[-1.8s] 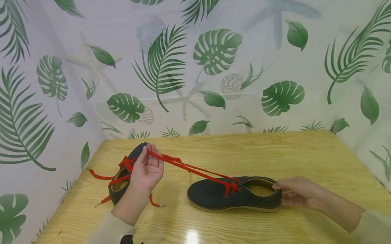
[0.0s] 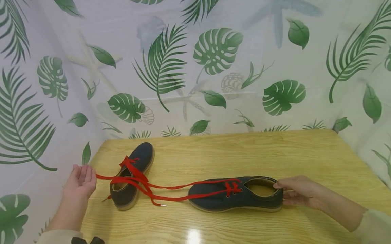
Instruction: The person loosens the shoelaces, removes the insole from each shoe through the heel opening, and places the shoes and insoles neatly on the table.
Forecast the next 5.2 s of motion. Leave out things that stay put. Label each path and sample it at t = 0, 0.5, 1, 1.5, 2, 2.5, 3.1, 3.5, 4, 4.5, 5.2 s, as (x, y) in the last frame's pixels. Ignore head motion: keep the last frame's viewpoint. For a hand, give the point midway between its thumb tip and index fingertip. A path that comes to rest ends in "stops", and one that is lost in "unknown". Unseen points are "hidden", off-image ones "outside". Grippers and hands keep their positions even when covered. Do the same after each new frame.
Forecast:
right hand: (273, 181) (273, 181) (274, 182) (273, 182) (273, 181) (273, 181) (273, 182) (273, 180) (268, 170) (254, 180) (256, 188)

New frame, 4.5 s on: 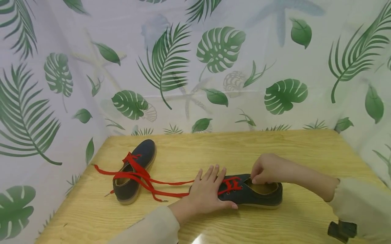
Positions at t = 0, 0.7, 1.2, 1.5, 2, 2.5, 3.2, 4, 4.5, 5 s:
tan insole: (263, 188) (260, 189) (258, 189) (257, 189) (260, 185) (263, 184) (270, 182) (258, 183) (266, 181) (276, 180)
right hand: (255, 177) (257, 185) (257, 183) (254, 180) (258, 174) (269, 171) (283, 169) (270, 186) unknown

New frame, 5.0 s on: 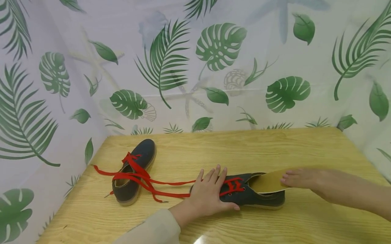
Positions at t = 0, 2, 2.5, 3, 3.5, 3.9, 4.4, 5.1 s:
navy shoe with red laces: (237, 191) (237, 191) (237, 191) (237, 191) (237, 191) (237, 191) (237, 191) (232, 180)
tan insole: (278, 181) (343, 196) (336, 201) (336, 201) (335, 195) stops
right hand: (286, 177) (342, 193) (327, 199) (321, 196) (284, 171) (268, 169) (263, 172) (259, 167)

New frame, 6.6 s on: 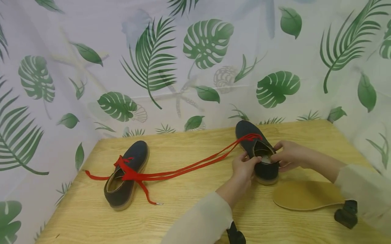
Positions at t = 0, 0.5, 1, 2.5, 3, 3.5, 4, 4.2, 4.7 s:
navy shoe with red laces: (257, 150) (269, 148) (278, 148) (282, 149) stops
left hand: (256, 151) (266, 149) (275, 149) (238, 153) (211, 157) (174, 158) (134, 158) (123, 162) (128, 172)
right hand: (272, 153) (283, 151) (292, 151) (274, 147) (246, 152) (219, 156) (194, 159) (185, 162) (164, 170)

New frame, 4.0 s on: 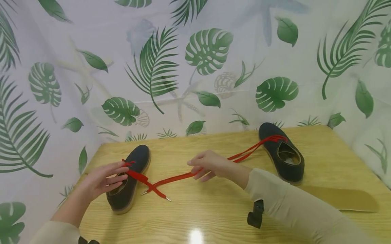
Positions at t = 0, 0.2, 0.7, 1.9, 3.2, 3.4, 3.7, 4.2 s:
navy shoe with red laces: (129, 178) (129, 178) (128, 179) (144, 179) (171, 178) (174, 177) (178, 177) (184, 178)
left hand: (136, 160) (125, 164) (129, 175) (148, 178) (173, 176) (178, 176) (182, 177) (185, 169)
right hand: (195, 162) (186, 165) (165, 173) (163, 181) (192, 177) (198, 177) (203, 176) (209, 178)

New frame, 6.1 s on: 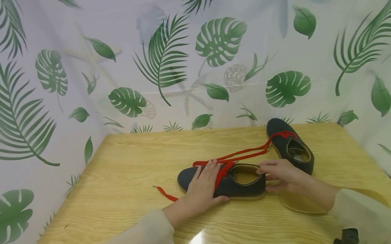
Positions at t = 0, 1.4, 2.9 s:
red shoelace: (222, 171) (205, 180) (205, 176)
left hand: (229, 175) (200, 185) (179, 155)

